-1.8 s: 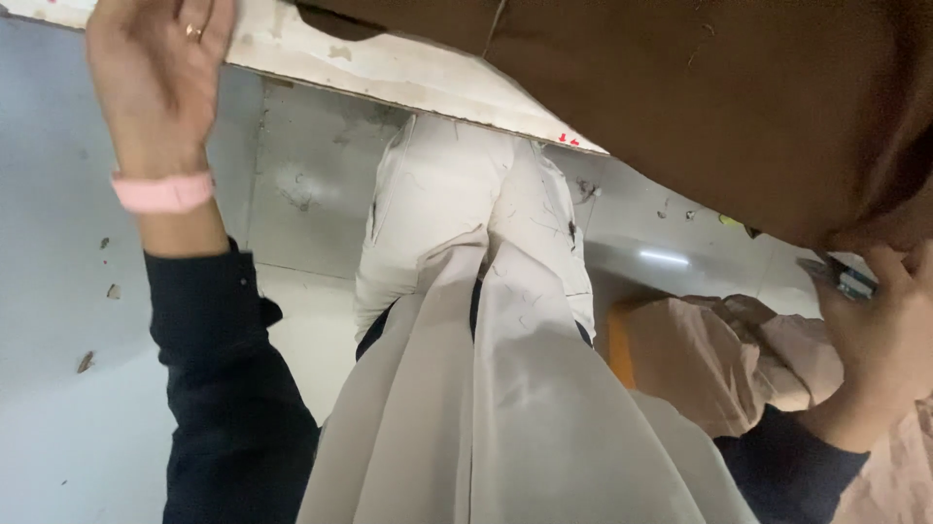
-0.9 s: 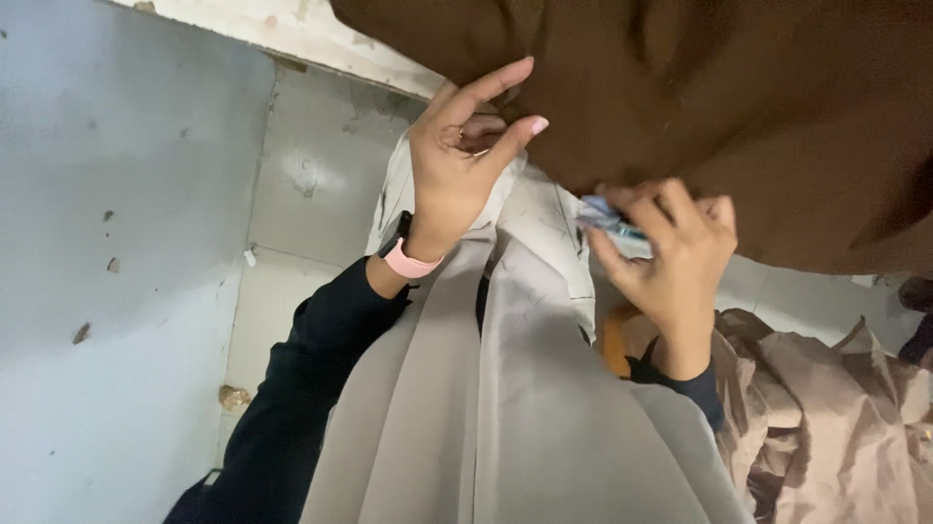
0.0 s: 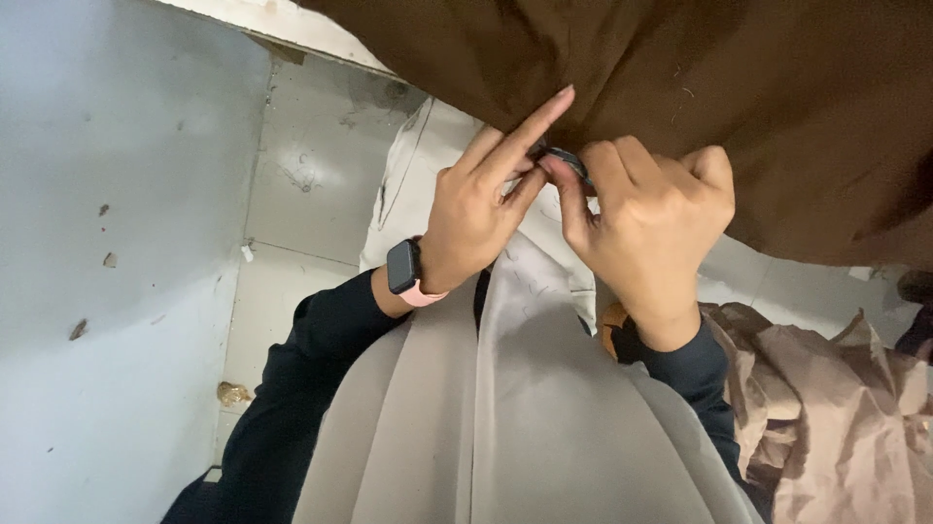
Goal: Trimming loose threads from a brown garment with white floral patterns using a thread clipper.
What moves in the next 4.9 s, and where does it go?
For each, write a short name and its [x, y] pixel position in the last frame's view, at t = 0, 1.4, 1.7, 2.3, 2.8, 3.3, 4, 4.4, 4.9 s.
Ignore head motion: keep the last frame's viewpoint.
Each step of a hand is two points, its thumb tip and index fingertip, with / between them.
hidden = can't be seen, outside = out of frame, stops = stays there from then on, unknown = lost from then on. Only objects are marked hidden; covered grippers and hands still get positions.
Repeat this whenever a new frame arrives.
brown garment with white flowers: [700, 95] [707, 82] [711, 78] [702, 86] [700, 89] [696, 91] [690, 87] [677, 86] [667, 82]
teal thread clipper: [566, 162] [692, 205] [624, 160] [582, 168] [580, 173] [608, 169] [630, 191] [595, 206] [599, 222]
left hand: [539, 161]/[561, 108] [512, 144]/[525, 80] [527, 151]/[523, 81] [526, 163]/[526, 99] [520, 166]/[528, 97] [526, 173]/[517, 91] [479, 139]/[434, 100] [516, 174]/[477, 79] [411, 126]/[332, 69]
right hand: [558, 144]/[603, 191] [649, 163]/[644, 181] [591, 154]/[620, 128] [562, 159]/[568, 155] [550, 174]/[557, 164] [580, 163]/[584, 145] [591, 174]/[604, 185] [551, 200]/[564, 204] [561, 217]/[568, 209]

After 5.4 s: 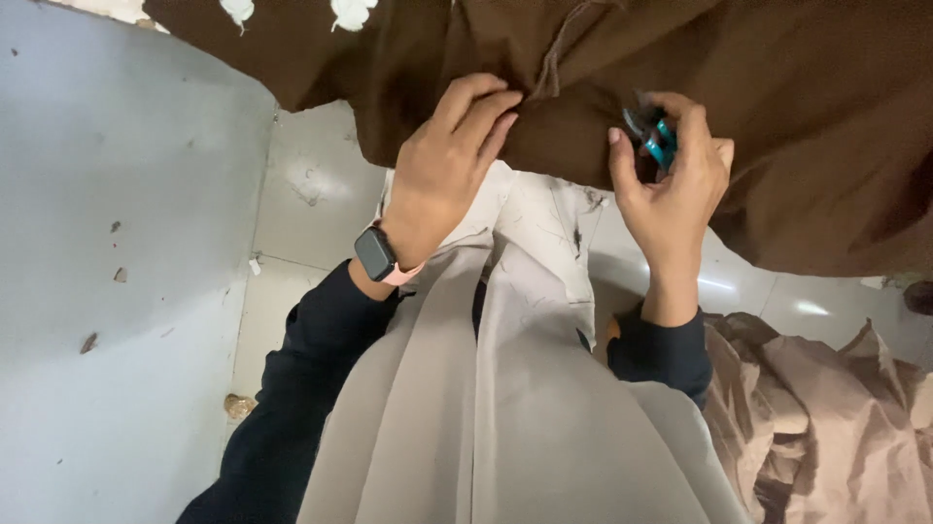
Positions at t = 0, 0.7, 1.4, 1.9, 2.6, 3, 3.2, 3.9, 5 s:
brown garment with white flowers: [656, 99] [652, 97] [696, 92] [662, 96] [648, 99] [626, 95] [688, 87] [705, 89] [629, 94]
teal thread clipper: [652, 138] [608, 143] [629, 152] [612, 158] [503, 127] [669, 103] [661, 116] [633, 168] [510, 159]
left hand: [508, 122]/[514, 101] [498, 107]/[498, 99] [579, 9]/[564, 13] [428, 107]/[424, 111] [443, 139]/[440, 141] [237, 82]/[163, 39] [357, 70]/[343, 4] [467, 172]/[485, 153] [475, 163]/[462, 158]
right hand: [615, 132]/[646, 109] [580, 148]/[609, 130] [605, 148]/[636, 131] [579, 154]/[612, 141] [494, 124]/[502, 112] [681, 126]/[667, 79] [825, 74]/[806, 56] [655, 152]/[632, 136] [484, 164]/[498, 143]

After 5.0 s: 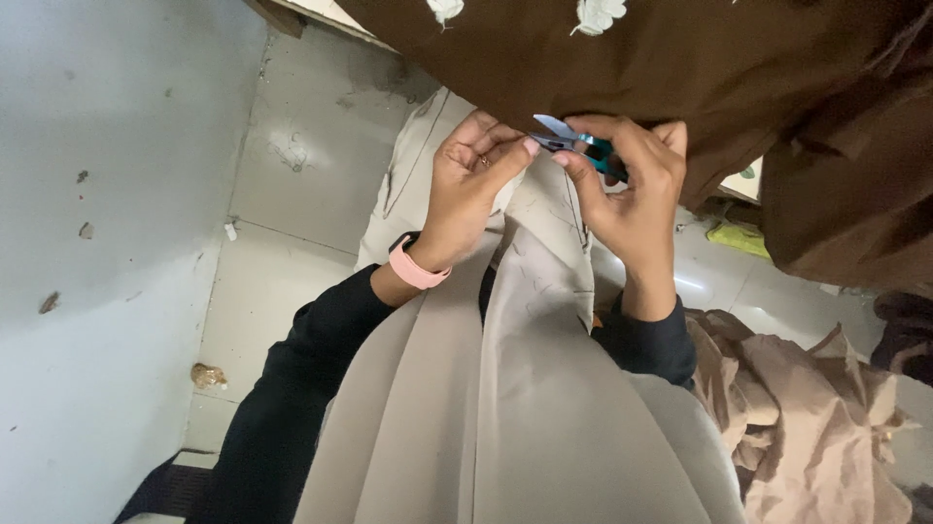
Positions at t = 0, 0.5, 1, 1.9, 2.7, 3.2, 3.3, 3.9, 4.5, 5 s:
brown garment with white flowers: [714, 87] [716, 96] [710, 89] [689, 90] [702, 107] [694, 110] [690, 110] stops
teal thread clipper: [577, 144] [579, 151] [581, 152] [544, 137] [557, 167] [541, 148] [538, 148] [532, 150] [542, 171] [554, 152]
left hand: [530, 145]/[515, 138] [530, 144]/[513, 140] [493, 118]/[476, 112] [493, 127]/[474, 107] [471, 118]/[452, 121] [486, 140]/[460, 149] [485, 142]/[455, 148] [491, 151]/[471, 157] [428, 116]/[419, 150] [439, 141]/[442, 155]
right hand: [548, 146]/[566, 126] [552, 150]/[564, 134] [559, 148]/[562, 143] [524, 135]/[531, 131] [564, 163]/[540, 152] [514, 147]/[528, 138] [514, 146]/[525, 143] [506, 146]/[517, 143] [525, 166]/[517, 158] [516, 130]/[508, 125]

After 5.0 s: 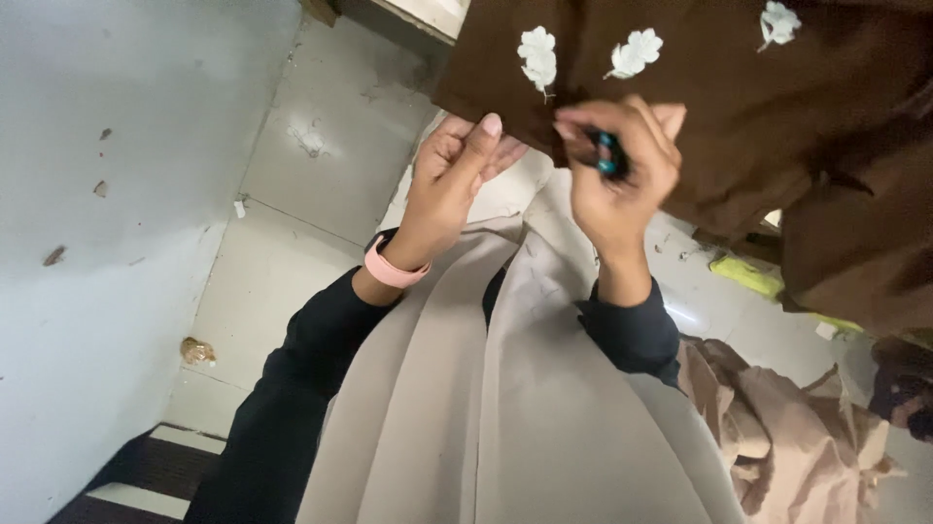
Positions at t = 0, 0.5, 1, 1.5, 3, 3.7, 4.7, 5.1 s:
brown garment with white flowers: [736, 124] [725, 126] [725, 128] [722, 130] [726, 132] [741, 144] [686, 84] [763, 121]
teal thread clipper: [602, 151] [555, 137] [553, 150] [564, 176] [554, 149] [563, 160] [704, 161] [643, 248]
left hand: [487, 130]/[485, 145] [498, 131]/[495, 153] [503, 139]/[501, 154] [503, 144]/[504, 150] [508, 150]/[489, 163] [483, 140]/[476, 148] [188, 77]/[182, 99] [410, 78]/[398, 45]
right hand: [568, 126]/[561, 120] [532, 139]/[548, 131] [546, 150]/[542, 137] [533, 137]/[529, 120] [528, 147]/[550, 136] [544, 153]/[555, 155] [698, 169]/[694, 148] [603, 263]/[612, 221]

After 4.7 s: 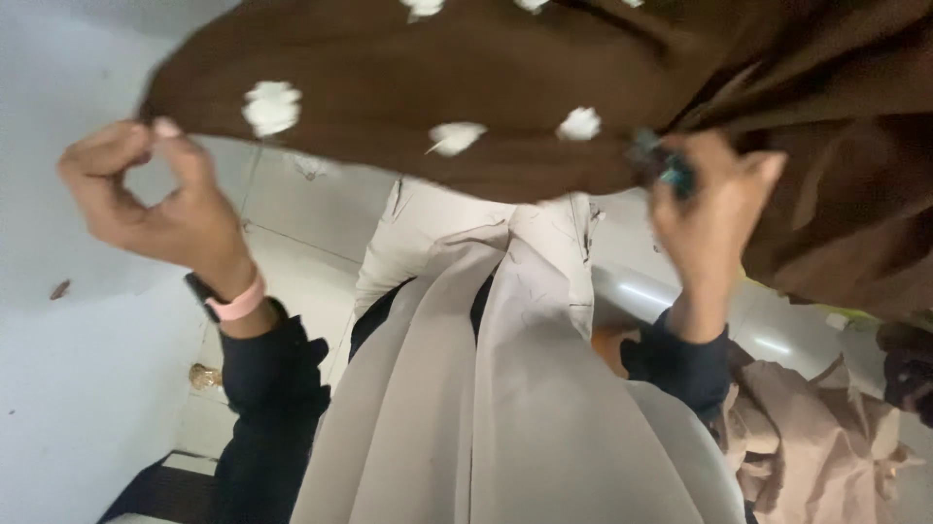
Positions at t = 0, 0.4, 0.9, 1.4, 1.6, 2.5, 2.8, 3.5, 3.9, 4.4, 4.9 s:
brown garment with white flowers: [627, 95] [704, 124] [765, 141] [691, 119] [676, 108] [656, 103] [658, 112] [688, 127] [681, 126] [722, 146] [728, 143]
teal thread clipper: [663, 164] [606, 253] [693, 153] [705, 181] [673, 161] [522, 78] [523, 85] [521, 72] [538, 141] [578, 89] [562, 136]
left hand: [159, 123]/[153, 144] [369, 108]/[352, 79] [689, 52]/[673, 10] [498, 4]/[487, 22] [482, 4]/[479, 16] [470, 13]/[468, 26] [451, 8]/[455, 14] outside [433, 46]/outside outside [466, 54]/[464, 42]
right hand: [658, 173]/[652, 153] [569, 269]/[574, 229] [660, 153]/[689, 135] [656, 180]/[699, 165] [647, 154]/[657, 141] [486, 64]/[546, 103] [486, 66]/[544, 107] [480, 68]/[544, 77] [556, 101]/[538, 113] [594, 55]/[565, 38] [578, 60]/[554, 63]

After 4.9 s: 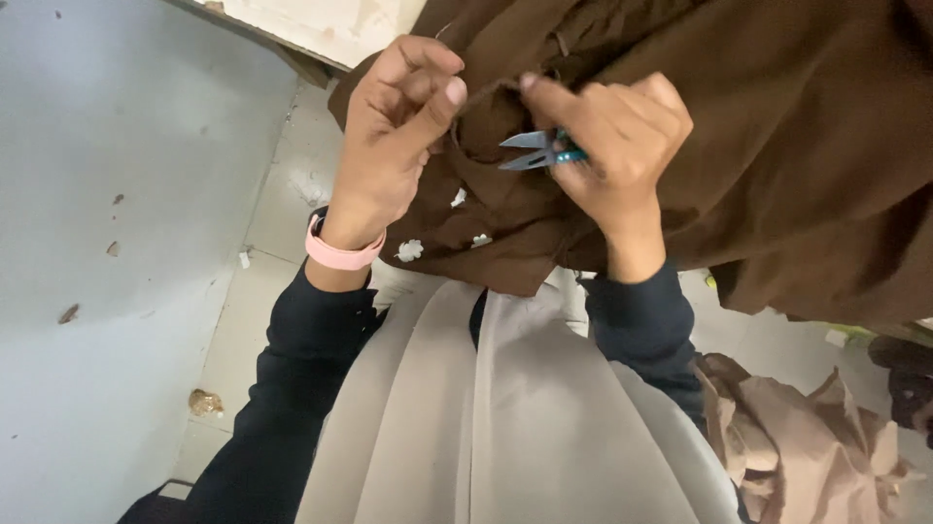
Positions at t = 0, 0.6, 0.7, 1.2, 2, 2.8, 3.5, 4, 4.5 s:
brown garment with white flowers: [692, 153] [661, 143] [651, 143] [655, 143] [689, 146] [707, 153] [713, 157] [752, 161] [739, 167]
teal thread clipper: [545, 150] [544, 176] [517, 159] [543, 182] [566, 228] [507, 188] [511, 191] [656, 90] [647, 76]
left hand: [455, 79]/[455, 69] [458, 104]/[465, 71] [461, 109]/[471, 74] [465, 123]/[475, 63] [494, 188]/[485, 155] [633, 63]/[637, 49] [600, 22]/[571, 52] [607, 6]/[588, 23] unknown
right hand: [557, 83]/[536, 85] [496, 130]/[504, 107] [495, 118]/[485, 110] [536, 134]/[497, 140] [603, 191]/[581, 182] [547, 157]/[516, 165] [547, 157]/[513, 151] [630, 70]/[679, 109] [617, 51]/[663, 79]

